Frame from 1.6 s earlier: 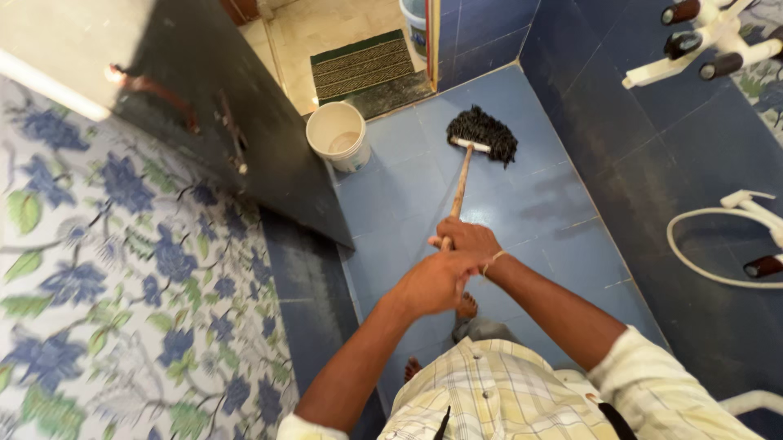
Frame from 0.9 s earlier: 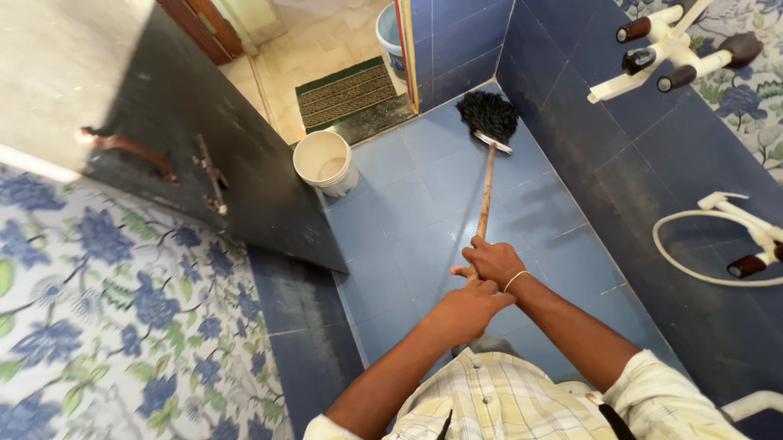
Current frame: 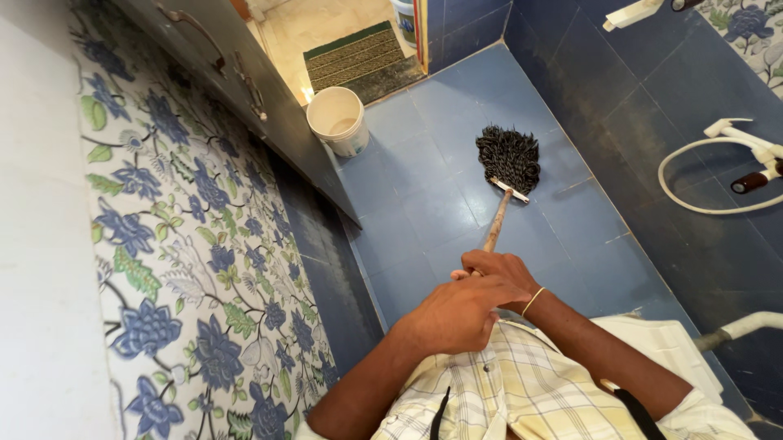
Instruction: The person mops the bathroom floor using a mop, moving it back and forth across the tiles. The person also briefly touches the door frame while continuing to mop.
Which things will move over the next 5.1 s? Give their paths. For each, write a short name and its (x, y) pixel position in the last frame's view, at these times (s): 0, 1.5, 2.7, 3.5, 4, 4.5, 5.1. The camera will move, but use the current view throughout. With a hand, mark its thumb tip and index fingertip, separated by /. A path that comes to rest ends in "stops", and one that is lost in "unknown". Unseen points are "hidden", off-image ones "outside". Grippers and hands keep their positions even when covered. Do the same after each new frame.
black string mop with wooden handle: (503, 207) (423, 179) (519, 170) (484, 210) (507, 204) (542, 159) (473, 168)
left hand: (493, 321)/(525, 296) (410, 281)/(408, 280) (557, 281)/(554, 266) (526, 351)/(518, 331) (528, 340)/(526, 324) (555, 271)/(553, 263) (524, 263)/(512, 259)
right hand: (453, 278)/(479, 277) (383, 270)/(385, 258) (512, 233)/(514, 242) (455, 295)/(475, 287) (466, 289)/(490, 287) (502, 227)/(520, 203) (456, 221)/(459, 210)

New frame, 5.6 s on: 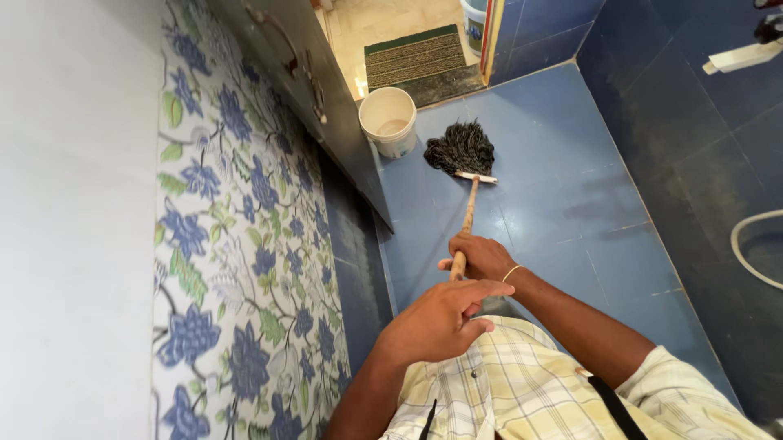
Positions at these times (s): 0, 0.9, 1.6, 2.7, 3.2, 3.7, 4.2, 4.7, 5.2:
black string mop with wooden handle: (471, 203) (527, 141) (528, 156) (625, 256) (743, 279) outside (714, 67) outside outside
left hand: (491, 327)/(510, 285) (531, 271)/(554, 260) (488, 253)/(518, 231) (486, 194)/(508, 166) (591, 198)/(547, 182) (716, 65)/(676, 38) outside outside outside
right hand: (441, 265)/(463, 257) (491, 206)/(507, 206) (470, 192)/(489, 202) (516, 221)/(534, 228) (612, 253)/(626, 261) (686, 175)/(696, 183) (613, 63)/(621, 68) outside outside

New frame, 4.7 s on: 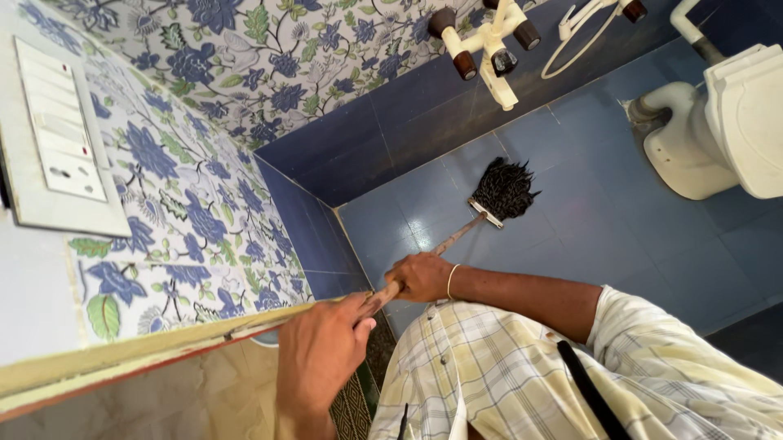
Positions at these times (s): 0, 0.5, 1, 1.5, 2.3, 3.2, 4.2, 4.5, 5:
black string mop with wooden handle: (455, 237) (489, 181) (517, 154) (467, 208) (408, 313) (520, 196) (343, 320) (343, 315) (421, 260)
left hand: (374, 319)/(364, 306) (410, 249)/(389, 232) (438, 181)/(421, 165) (426, 259)/(418, 223) outside (514, 313)/(505, 305) outside outside (379, 396)/(368, 391)
right hand: (389, 300)/(398, 288) (421, 248)/(426, 240) (445, 208)/(439, 199) (416, 244)/(411, 235) (380, 380)/(395, 376) (470, 266)/(487, 263) (304, 374)/(309, 369) (294, 368)/(318, 371) (365, 328)/(382, 326)

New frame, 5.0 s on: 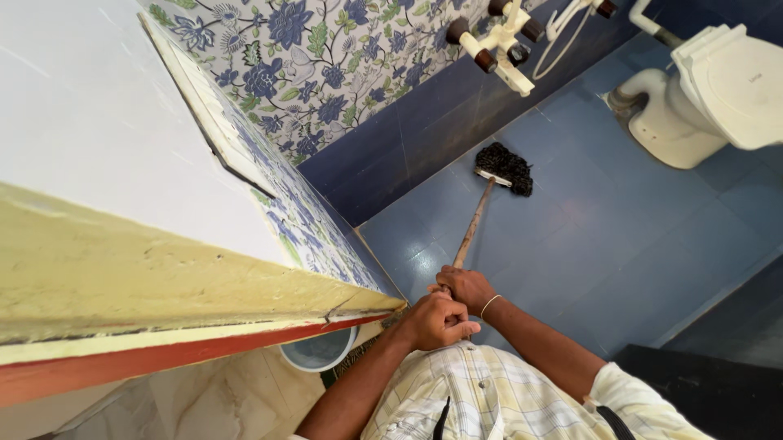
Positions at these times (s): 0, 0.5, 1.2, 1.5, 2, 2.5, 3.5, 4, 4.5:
black string mop with wooden handle: (478, 215) (480, 213) (366, 399) outside outside (409, 385) outside (423, 370) (435, 332)
left hand: (474, 331)/(460, 334) (474, 350)/(464, 334) outside outside outside outside outside outside outside/(433, 437)
right hand: (432, 293)/(446, 290) (442, 287)/(456, 278) outside outside outside outside outside outside (410, 383)/(421, 380)

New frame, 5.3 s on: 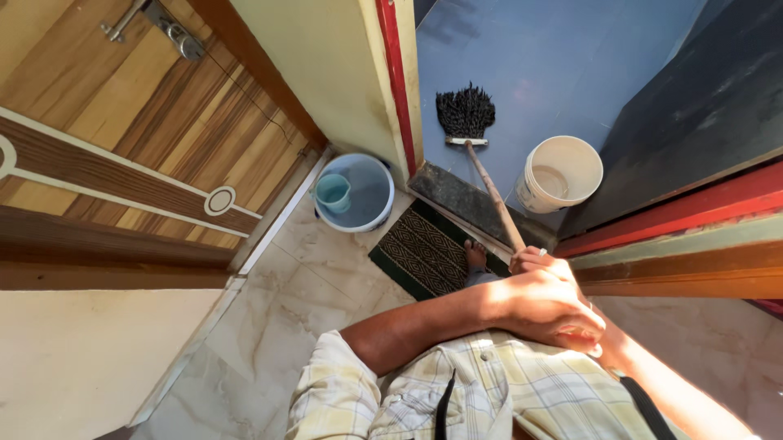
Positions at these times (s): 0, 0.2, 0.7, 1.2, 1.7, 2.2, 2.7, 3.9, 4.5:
black string mop with wooden handle: (488, 183) (484, 181) (492, 83) (483, 41) (475, 128) (448, 228) (447, 211) (510, 45) (418, 211)
left hand: (588, 351)/(594, 333) (589, 348)/(590, 330) (599, 212)/(591, 210) (590, 134)/(570, 147) (537, 240)/(521, 246) (436, 360)/(425, 354) (397, 303)/(393, 290) (516, 135)/(503, 125) (274, 325)/(312, 306)
right hand: (525, 282)/(524, 269) (523, 276)/(520, 261) (513, 188)/(527, 180) (491, 122)/(502, 113) (453, 206)/(473, 199) (405, 299)/(418, 288) (411, 291)/(411, 279) (483, 133)/(489, 123) (414, 239)/(411, 225)

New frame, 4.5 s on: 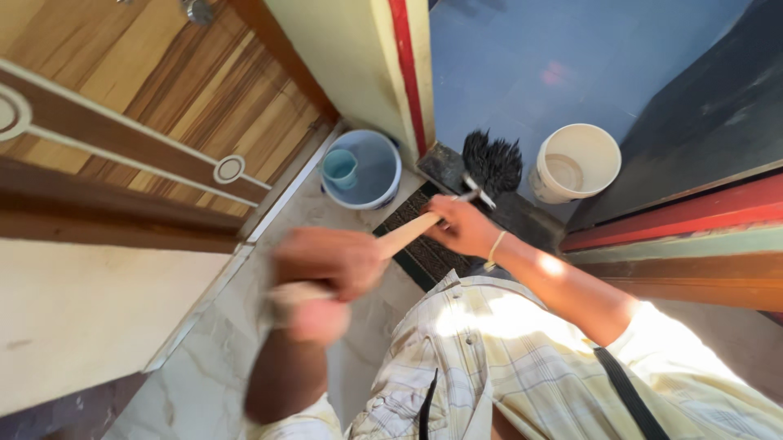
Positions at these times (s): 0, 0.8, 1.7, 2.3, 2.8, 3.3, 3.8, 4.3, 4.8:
black string mop with wooden handle: (440, 213) (404, 255) (402, 245) (421, 256) (439, 253) (437, 207) (435, 200) (434, 225) (476, 260)
left hand: (296, 331)/(327, 300) (291, 437)/(287, 412) (241, 318)/(240, 298) (269, 300)/(313, 281) (373, 292)/(402, 286) (451, 276)/(453, 259) (468, 298)/(470, 255) (329, 275)/(391, 249) (399, 314)/(440, 300)
right hand: (427, 231)/(427, 217) (403, 247)/(412, 235) (406, 238)/(419, 238) (447, 254)/(460, 252) (459, 240)/(474, 243) (432, 199)/(435, 186) (408, 190)/(428, 195) (436, 214)/(457, 228) (481, 253)/(496, 249)

